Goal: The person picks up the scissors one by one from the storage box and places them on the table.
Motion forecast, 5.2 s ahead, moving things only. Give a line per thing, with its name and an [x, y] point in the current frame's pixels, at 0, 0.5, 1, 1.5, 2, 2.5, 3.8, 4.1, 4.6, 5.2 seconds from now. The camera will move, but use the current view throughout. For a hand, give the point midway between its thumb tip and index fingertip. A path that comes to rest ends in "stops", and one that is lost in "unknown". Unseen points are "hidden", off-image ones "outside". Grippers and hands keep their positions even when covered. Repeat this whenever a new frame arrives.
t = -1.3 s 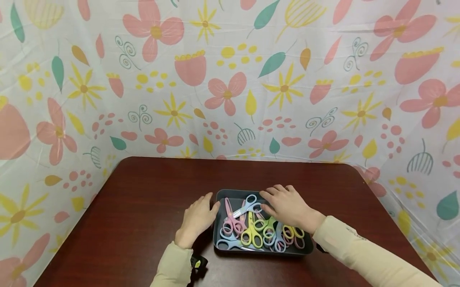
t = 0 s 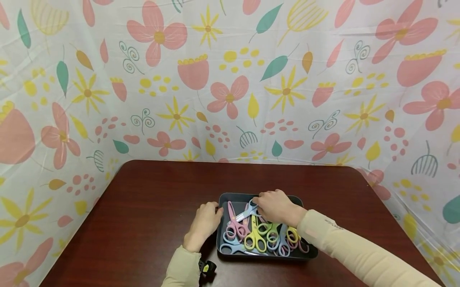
light blue scissors: [249, 211] [250, 213] [250, 215] [254, 211] [271, 205] [288, 193] [338, 173] [342, 175] [351, 182] [349, 183]
right hand: [263, 205] [266, 208] [268, 212] [274, 206] [291, 205] [308, 196] [353, 183] [355, 185] [361, 186] [359, 190]

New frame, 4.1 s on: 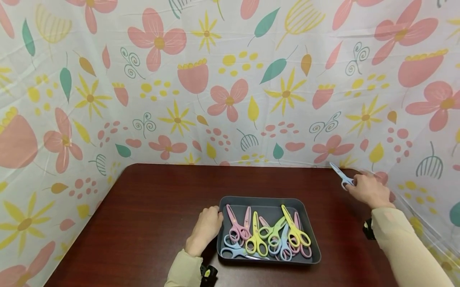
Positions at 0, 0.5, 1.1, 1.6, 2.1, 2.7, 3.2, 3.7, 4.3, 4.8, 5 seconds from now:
light blue scissors: [344, 177] [353, 185] stops
right hand: [358, 187] [364, 188] [363, 192] [363, 192] [365, 186] [357, 177] [339, 176] [316, 183] [298, 201] [287, 216] [283, 221]

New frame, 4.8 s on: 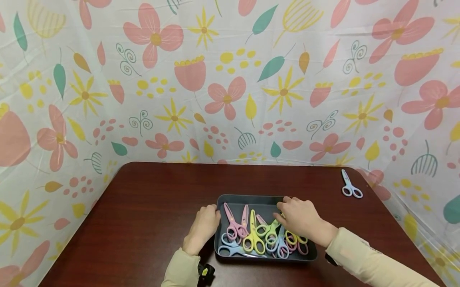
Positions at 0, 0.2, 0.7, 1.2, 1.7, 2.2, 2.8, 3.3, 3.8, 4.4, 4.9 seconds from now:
light green scissors: [272, 227] [272, 227] [272, 227] [266, 232] [267, 233] [274, 228] [272, 231] [277, 231] [278, 222] [277, 210] [285, 190]
right hand: [284, 214] [281, 219] [278, 232] [276, 236] [278, 235] [285, 243] [290, 245] [296, 241] [299, 232] [302, 219] [302, 200]

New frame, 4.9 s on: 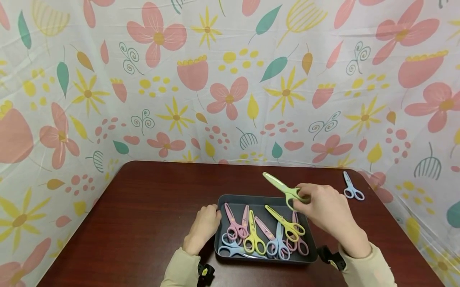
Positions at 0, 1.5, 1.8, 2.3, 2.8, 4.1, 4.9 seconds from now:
light green scissors: [287, 191] [338, 179] [336, 180] [331, 185] [328, 185] stops
right hand: [303, 201] [346, 188] [345, 190] [341, 190] [338, 194] [337, 183] [329, 178]

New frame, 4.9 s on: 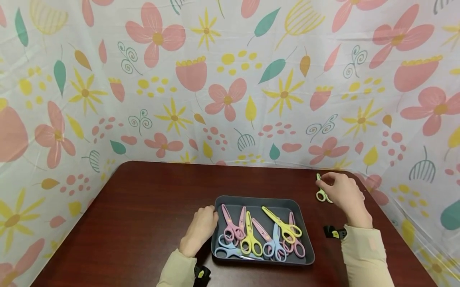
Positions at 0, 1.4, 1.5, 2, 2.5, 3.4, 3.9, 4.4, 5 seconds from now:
yellow scissors: [283, 226] [283, 226] [283, 226] [283, 226] [283, 226] [281, 225] [281, 224] [283, 217] [289, 194]
right hand: [326, 180] [307, 196] [303, 200] [296, 223] [297, 231] [297, 234] [300, 234] [298, 225] [302, 201]

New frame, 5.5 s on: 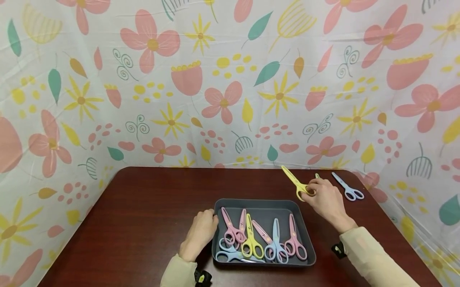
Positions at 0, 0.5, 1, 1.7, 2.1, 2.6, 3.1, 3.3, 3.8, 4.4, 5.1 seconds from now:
right hand: [310, 193] [313, 190] [316, 191] [315, 193] [313, 193] [313, 192] [314, 186] [309, 184] [305, 191] [297, 195] [286, 217]

